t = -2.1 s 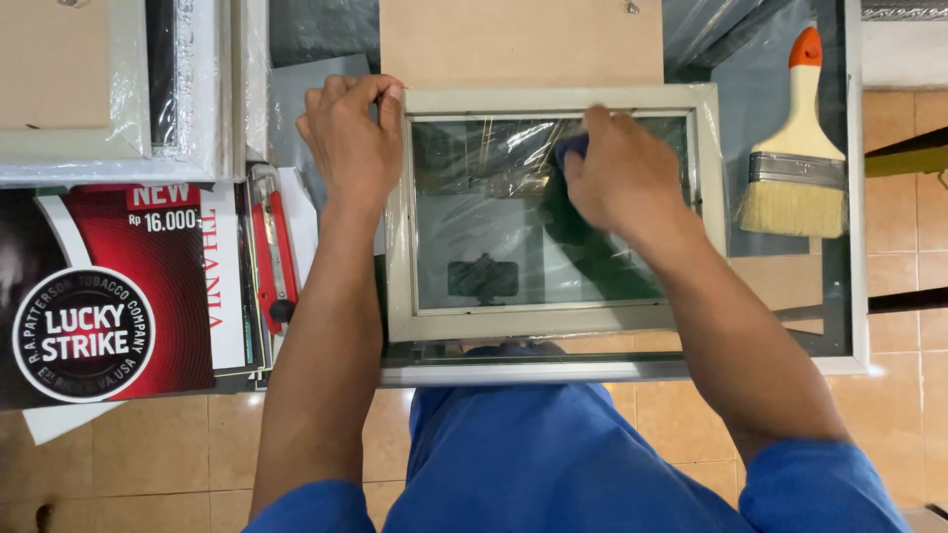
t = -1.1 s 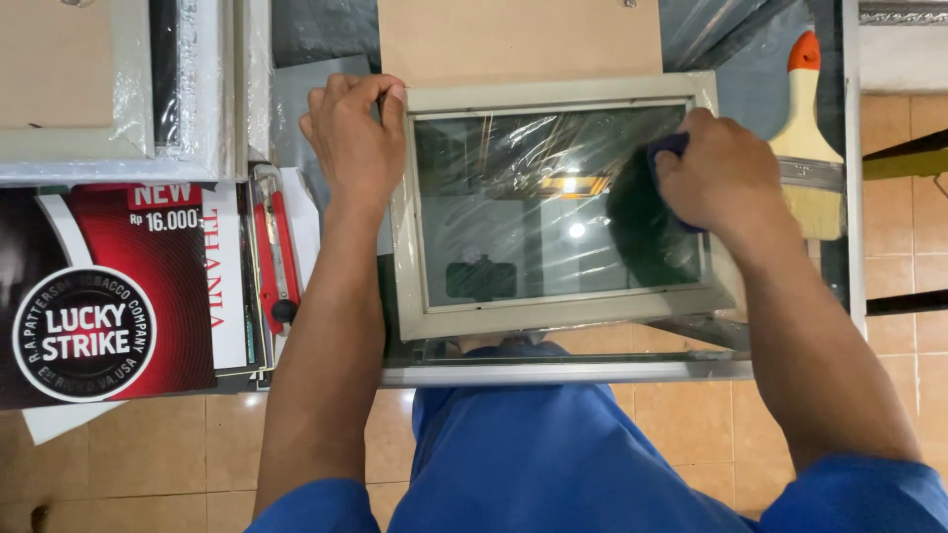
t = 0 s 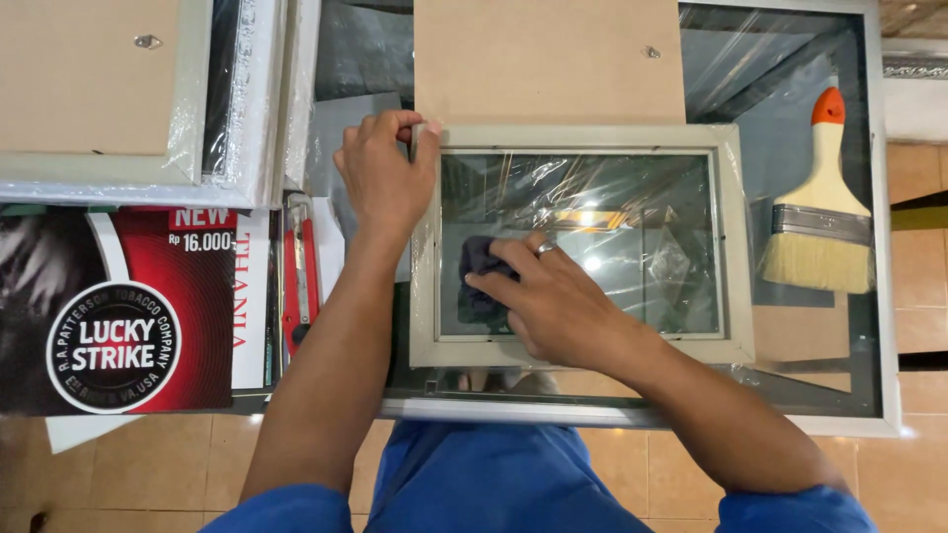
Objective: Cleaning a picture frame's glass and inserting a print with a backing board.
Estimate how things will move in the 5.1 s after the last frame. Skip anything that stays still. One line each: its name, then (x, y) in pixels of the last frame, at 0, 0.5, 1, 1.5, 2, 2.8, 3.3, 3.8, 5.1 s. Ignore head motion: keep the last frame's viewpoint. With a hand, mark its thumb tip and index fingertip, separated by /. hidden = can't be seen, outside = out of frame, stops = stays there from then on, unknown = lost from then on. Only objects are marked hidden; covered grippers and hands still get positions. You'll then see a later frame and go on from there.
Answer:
dark blue cloth: (490, 274) (482, 270) (505, 223) (511, 207) (680, 187) (697, 185) (458, 244) (657, 179) (532, 232)
right hand: (520, 303)/(487, 273) (510, 300)/(483, 254) (523, 272)/(515, 222) (516, 252)/(511, 208) (677, 222)/(694, 175) (693, 196)/(718, 169) (498, 277)/(458, 243) (651, 216)/(673, 170) (558, 268)/(545, 228)

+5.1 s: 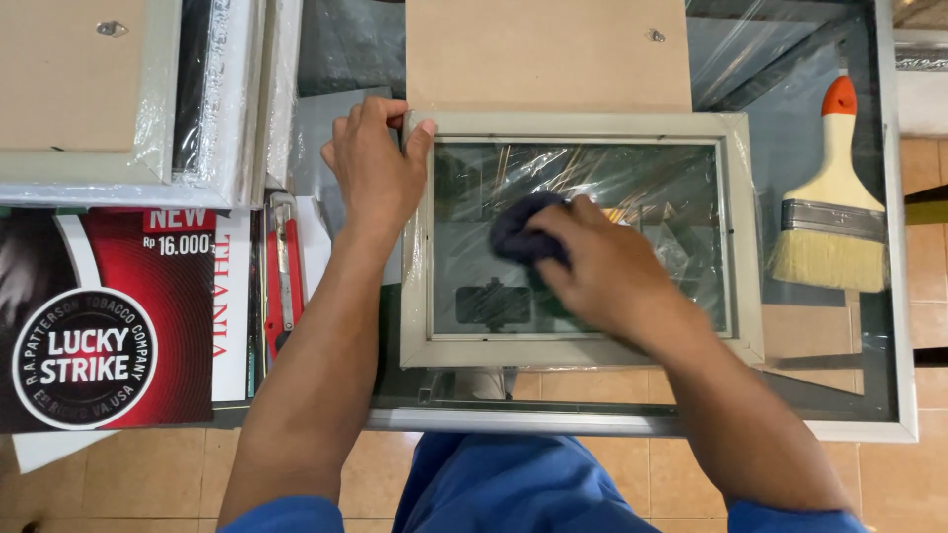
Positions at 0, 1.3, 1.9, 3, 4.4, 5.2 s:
dark blue cloth: (527, 231) (681, 287) (628, 235) (476, 185) (448, 202) (436, 279)
right hand: (554, 268)/(540, 226) (719, 316)/(678, 284) (647, 267)/(629, 227) (498, 210)/(500, 177) (460, 230)/(471, 195) (445, 299)/(442, 252)

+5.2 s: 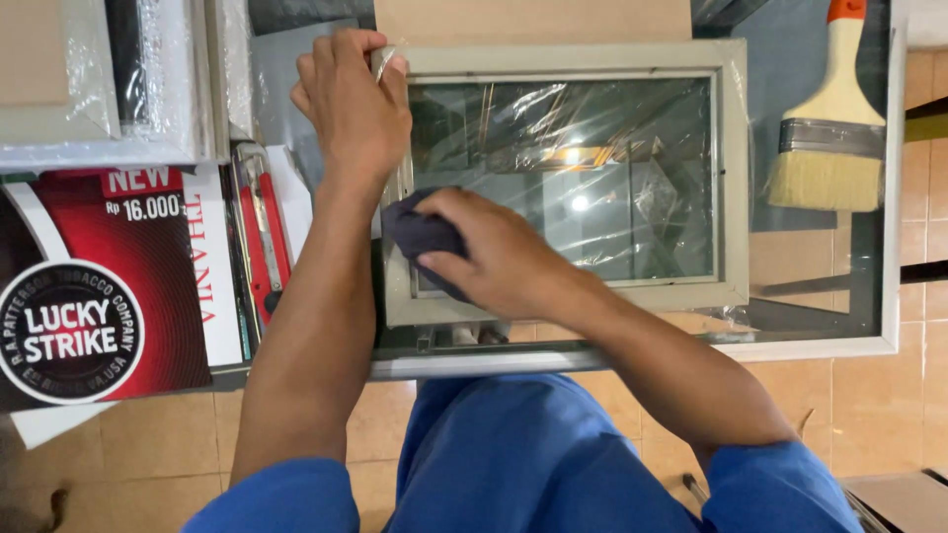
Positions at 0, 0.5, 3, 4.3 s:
white plastic-wrapped picture frame: (563, 182) (564, 176) (584, 155) (584, 155)
dark blue cloth: (424, 232) hidden (793, 4) (793, 4)
Lucky Strike / domed building print: (89, 284) (89, 284) (139, 202) (602, 199)
left hand: (393, 62)/(377, 41) (391, 70)/(381, 48) (127, 223)/(83, 192) (444, 210)/(420, 188)

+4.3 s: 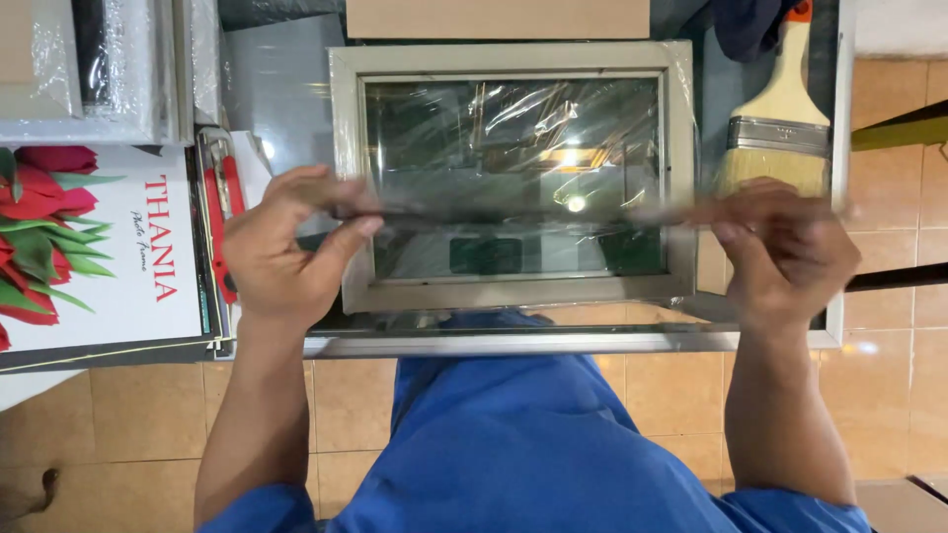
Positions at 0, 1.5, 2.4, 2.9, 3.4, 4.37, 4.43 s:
Lucky Strike / domed building print: (548, 216) (519, 190) (517, 283) hidden hidden hidden hidden
brown backing board: (498, 18) (498, 18) (528, 154) (521, 181) (513, 175) (507, 176) (506, 176)
left hand: (383, 221)/(355, 198) (472, 187)/(445, 122) (368, 222)/(350, 170) (392, 251)/(376, 212) (404, 254)/(374, 202) (424, 276)/(403, 227) (424, 277)/(403, 229)
right hand: (726, 226)/(745, 211) (562, 179)/(586, 106) (694, 228)/(707, 166) (659, 240)/(675, 193) (616, 258)/(657, 193) (628, 268)/(672, 250) (629, 266)/(672, 257)

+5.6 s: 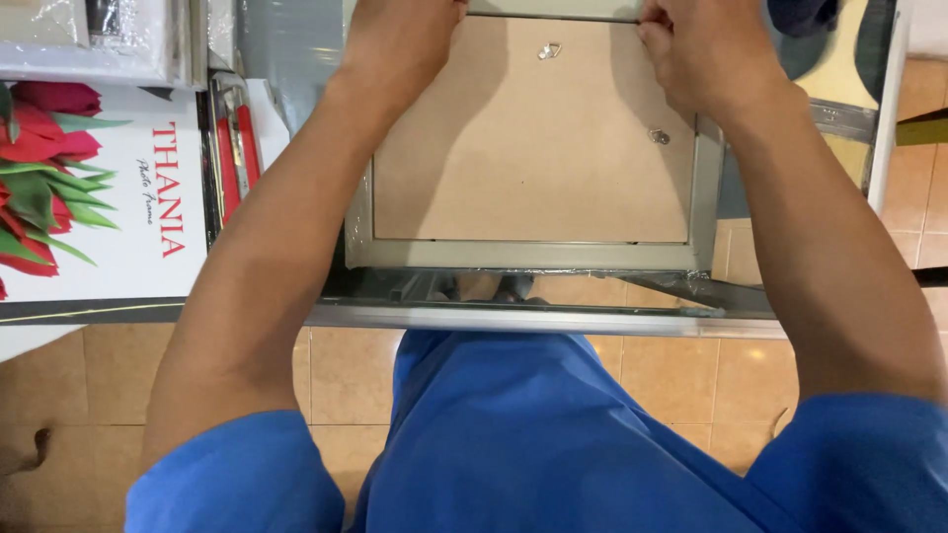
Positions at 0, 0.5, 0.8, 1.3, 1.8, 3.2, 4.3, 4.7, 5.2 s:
white plastic-wrapped picture frame: (533, 127) (532, 138) (539, 125) (528, 139) (529, 141) (533, 124) (537, 124) outside (537, 186)
brown backing board: (533, 129) (531, 139) (539, 125) (528, 139) (529, 141) (533, 124) (537, 124) outside hidden
left hand: outside/(447, 4) (436, 14)/outside (393, 48)/(394, 24) (366, 136)/(343, 147) (363, 144)/(348, 150) (415, 33)/(429, 18) (382, 62)/(335, 26) (364, 43)/outside (268, 149)/(274, 195)
right hand: (652, 26)/(647, 29) (650, 29)/(645, 25) (684, 48)/(690, 37) (698, 131)/(708, 153) (694, 143)/(712, 165) (653, 40)/(646, 36) (677, 75)/(728, 65) (800, 74)/(873, 9) (849, 216)/(760, 151)

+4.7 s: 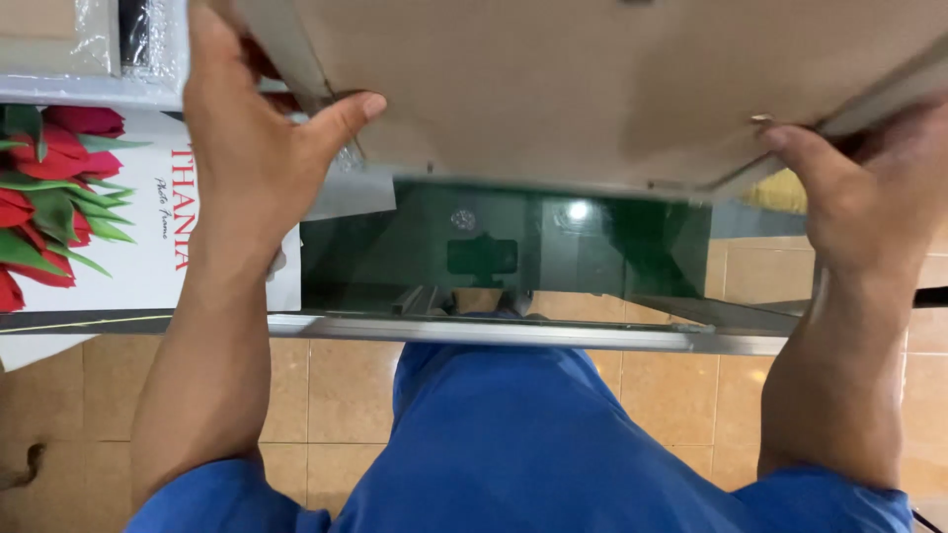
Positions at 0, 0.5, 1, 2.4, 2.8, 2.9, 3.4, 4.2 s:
white plastic-wrapped picture frame: (592, 67) (533, 237) (534, 189) hidden (51, 51) stops
dark blue cloth: (767, 81) (767, 81) (767, 81) (767, 81) (767, 81) (767, 81) (648, 126) (579, 179)
Lucky Strike / domed building print: hidden (532, 238) (534, 189) hidden (45, 40) stops
wide paintbrush with orange tip: (779, 192) (779, 192) (779, 192) (804, 129) (679, 229) (593, 224) (501, 188) (506, 187)
red utility knife: (272, 198) (272, 198) (272, 198) (272, 198) (272, 198) (272, 198) (272, 198) (466, 187)
left hand: (377, 109)/outside (287, 205)/(289, 244) (433, 388)/(442, 381) unknown
right hand: (774, 134)/(834, 81) (819, 271)/(737, 208) (742, 281)/(724, 266) (750, 171)/(824, 119) (626, 273)/(689, 214) (599, 247)/(658, 175) (619, 155)/(651, 96) (547, 206)/(571, 135)

